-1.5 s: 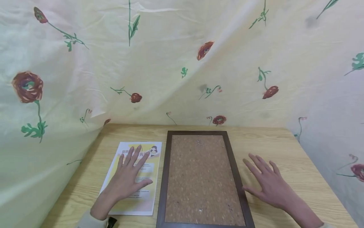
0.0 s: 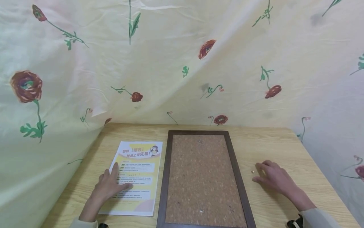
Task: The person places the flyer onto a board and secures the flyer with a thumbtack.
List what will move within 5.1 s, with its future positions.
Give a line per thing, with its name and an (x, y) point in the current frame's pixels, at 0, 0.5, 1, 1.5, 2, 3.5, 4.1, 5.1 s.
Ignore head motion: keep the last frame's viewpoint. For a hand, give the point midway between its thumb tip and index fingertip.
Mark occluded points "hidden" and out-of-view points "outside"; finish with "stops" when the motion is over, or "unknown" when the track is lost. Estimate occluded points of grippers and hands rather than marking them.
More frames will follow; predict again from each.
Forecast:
yellow and white printed flyer: (133, 176) (132, 178) (133, 179) (133, 179) (130, 170) (164, 152) (183, 170) (198, 173)
small metal thumbtack: (253, 172) (252, 173) (252, 173) (252, 173) (255, 172) (258, 174) (259, 174) (257, 162)
left hand: (130, 174) (128, 177) (121, 176) (114, 176) (112, 169) (144, 153) (168, 164) (180, 168)
right hand: (261, 173) (259, 174) (258, 174) (258, 174) (261, 174) (265, 175) (265, 174) (263, 163)

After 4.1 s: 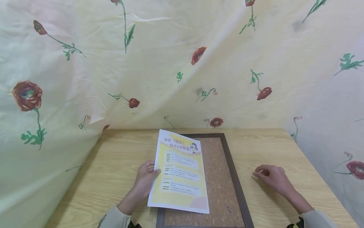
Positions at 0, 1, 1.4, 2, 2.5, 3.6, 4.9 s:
yellow and white printed flyer: (180, 172) (195, 175) stops
small metal thumbtack: (254, 173) (251, 162) (241, 151) (216, 133) (203, 132) (195, 141) (195, 142)
left hand: (165, 167) (178, 170) (181, 170) (182, 169) (179, 173) (181, 203) (180, 203)
right hand: (260, 174) (257, 162) (247, 151) (222, 134) (208, 132) (200, 139) (200, 141)

